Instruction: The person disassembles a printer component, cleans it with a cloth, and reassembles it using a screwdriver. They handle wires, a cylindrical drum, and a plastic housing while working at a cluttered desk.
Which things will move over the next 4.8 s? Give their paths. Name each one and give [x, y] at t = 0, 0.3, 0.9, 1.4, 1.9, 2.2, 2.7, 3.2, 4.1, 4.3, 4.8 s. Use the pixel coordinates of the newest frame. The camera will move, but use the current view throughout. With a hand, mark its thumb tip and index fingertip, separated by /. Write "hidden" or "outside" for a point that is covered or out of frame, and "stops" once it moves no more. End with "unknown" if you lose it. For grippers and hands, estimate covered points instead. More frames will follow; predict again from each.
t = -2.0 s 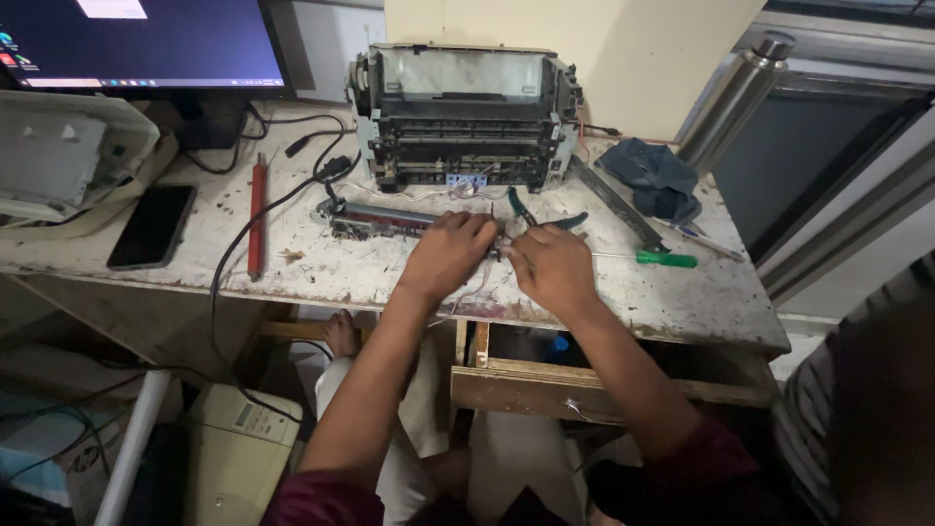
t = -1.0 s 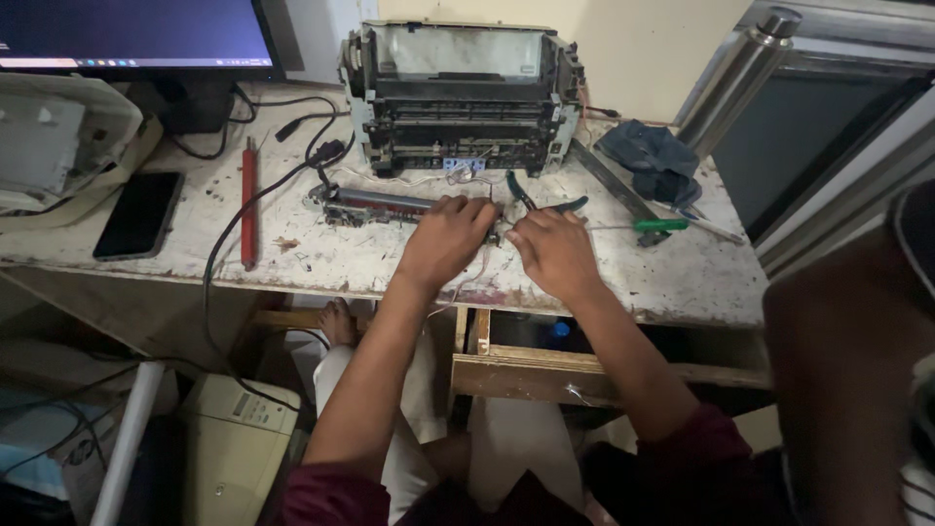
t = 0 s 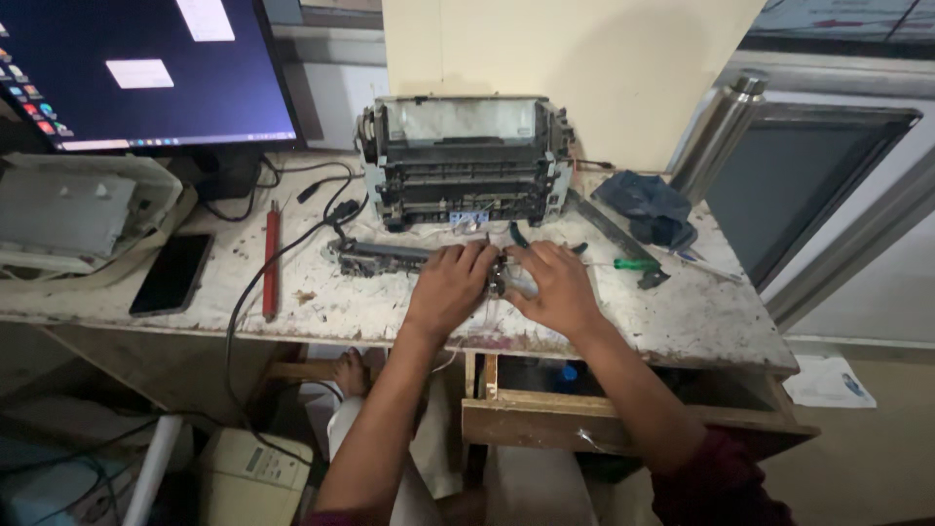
green-handled screwdriver: [621, 264] [636, 277] [645, 268] [638, 263] [633, 258] [636, 268] [631, 286] [627, 308] [636, 293] [634, 292] [635, 265]
left hand: [483, 278]/[491, 246] [477, 276]/[483, 255] [487, 275]/[489, 258] stops
right hand: [508, 295]/[511, 248] [515, 283]/[524, 266] [510, 281]/[508, 275] [513, 284]/[513, 281] [511, 287]/[517, 287] [498, 304]/[516, 289] [508, 292]/[508, 286] [507, 292]/[509, 285] [511, 286]/[509, 282] [511, 285]/[509, 281] [518, 293]/[509, 294]

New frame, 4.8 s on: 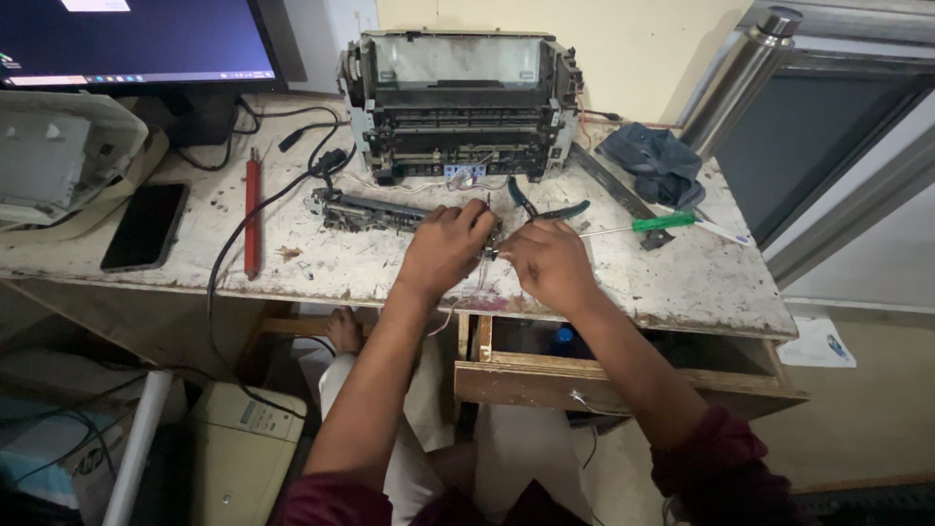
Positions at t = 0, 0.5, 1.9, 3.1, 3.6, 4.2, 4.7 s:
green-handled screwdriver: [641, 225] [642, 232] [647, 248] [593, 218] [636, 217] [647, 248] [643, 252]
right hand: [516, 252]/[506, 253] [517, 246]/[506, 241] [494, 269]/[513, 257] [488, 268]/[514, 265] [520, 253]/[524, 236] [514, 245]/[513, 239] [507, 249]/[509, 244]

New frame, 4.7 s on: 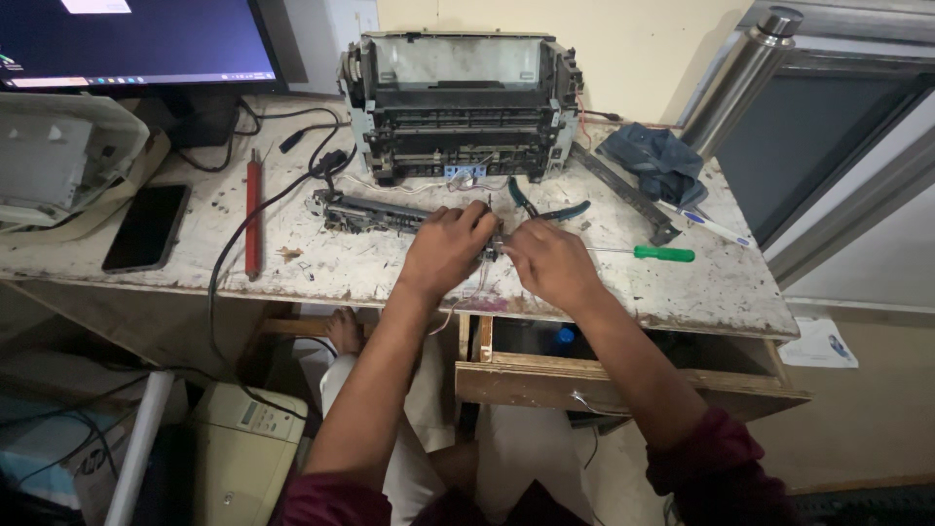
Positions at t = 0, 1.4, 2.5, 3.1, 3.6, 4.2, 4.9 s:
green-handled screwdriver: [643, 251] [642, 249] [640, 255] [642, 262] [609, 226] [648, 249] [644, 242]
right hand: [507, 250]/[509, 244] [500, 264]/[512, 259] [501, 265]/[514, 261] [503, 265]/[514, 261] [488, 274]/[513, 259] [508, 248]/[511, 243] [502, 247]/[505, 241]

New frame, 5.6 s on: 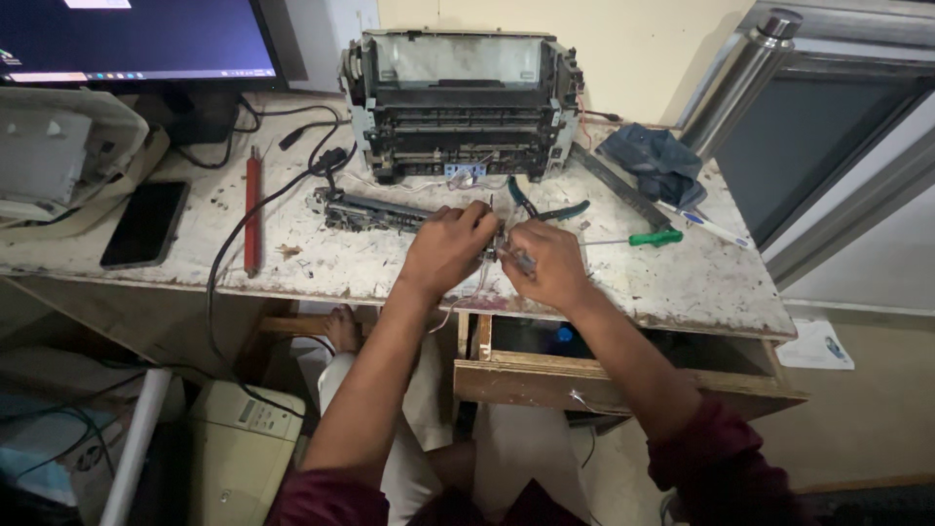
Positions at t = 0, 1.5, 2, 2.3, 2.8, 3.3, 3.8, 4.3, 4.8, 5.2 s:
printer fuser roller assembly: [406, 219] [404, 219] [407, 218] [405, 216] [322, 203] [101, 330] [400, 245] [431, 226] [444, 228] [444, 231]
green-handled screwdriver: [638, 240] [655, 276] [668, 256] [674, 262] [671, 253] stops
left hand: [477, 245]/[486, 225] [477, 242]/[486, 223] [474, 241]/[490, 219] [474, 235]/[485, 214] [390, 220]/[274, 176] [124, 384]/outside [294, 282]/[282, 190] [333, 255]/[324, 195] [312, 279]/[305, 210] [324, 206]/[315, 164]
right hand: [504, 259]/[521, 253] [510, 257]/[518, 259] [544, 234]/[542, 226] [556, 231]/[554, 227] [521, 238]/[536, 194] [496, 270]/[508, 203] [496, 281]/[494, 227] [520, 264]/[535, 222] [536, 247]/[544, 229] [552, 251]/[550, 232]

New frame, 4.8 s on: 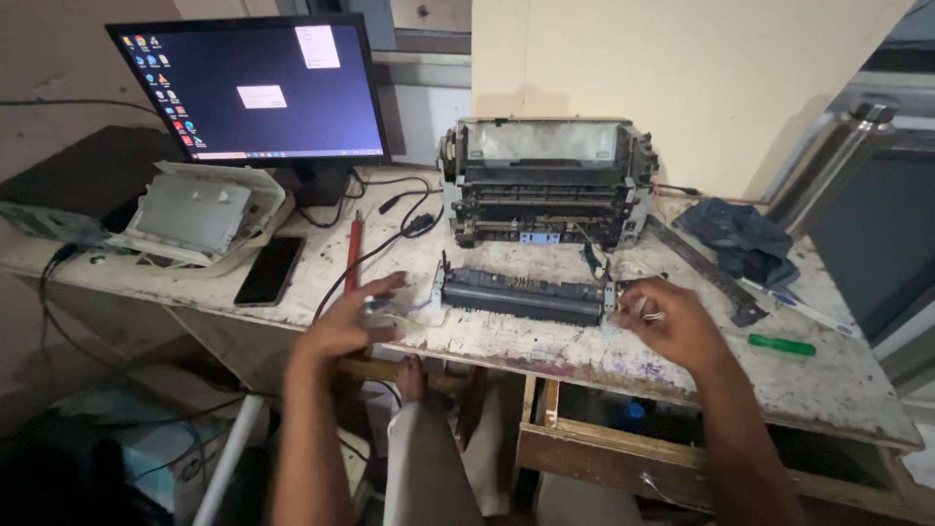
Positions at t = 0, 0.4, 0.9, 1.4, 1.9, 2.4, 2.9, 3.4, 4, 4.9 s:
left hand: [401, 336]/[402, 274] [420, 273]/[416, 236] [445, 312]/[442, 257] [449, 311]/[445, 259] [446, 314]/[442, 263] [448, 316]/[445, 267] [450, 315]/[445, 263] [448, 313]/[443, 263] [448, 316]/[444, 265] [444, 312]/[436, 258]
right hand: [613, 323]/[622, 306] [630, 328]/[628, 309] [644, 324]/[644, 317] [629, 345]/[632, 314] [628, 342]/[632, 317] [634, 338]/[637, 305] [632, 333]/[633, 302] [633, 324]/[636, 304] [628, 332]/[632, 302] [633, 331]/[634, 325]

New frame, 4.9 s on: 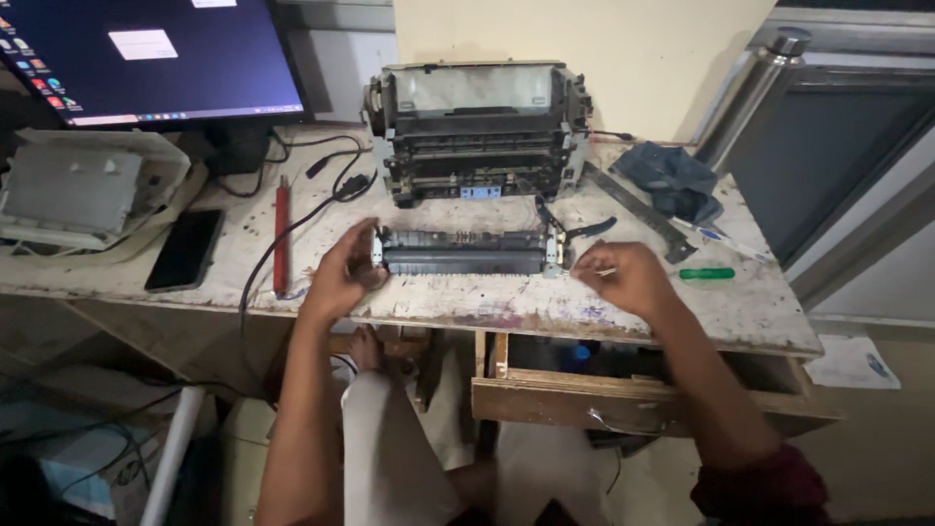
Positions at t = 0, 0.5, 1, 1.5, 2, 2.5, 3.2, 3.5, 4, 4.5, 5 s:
left hand: [385, 276]/[371, 219] [525, 288]/[510, 221] [530, 286]/[510, 229] [533, 288]/[510, 233] [534, 283]/[507, 225] [532, 290]/[512, 231] stops
right hand: [576, 277]/[576, 270] [578, 281]/[587, 281] [580, 278]/[580, 250] [579, 267]/[576, 260] [588, 275]/[589, 275] [592, 284]/[582, 255] [582, 267]/[585, 268] [582, 283]/[586, 258] [586, 260]/[591, 277] [589, 276]/[589, 258] [582, 281]/[585, 255]

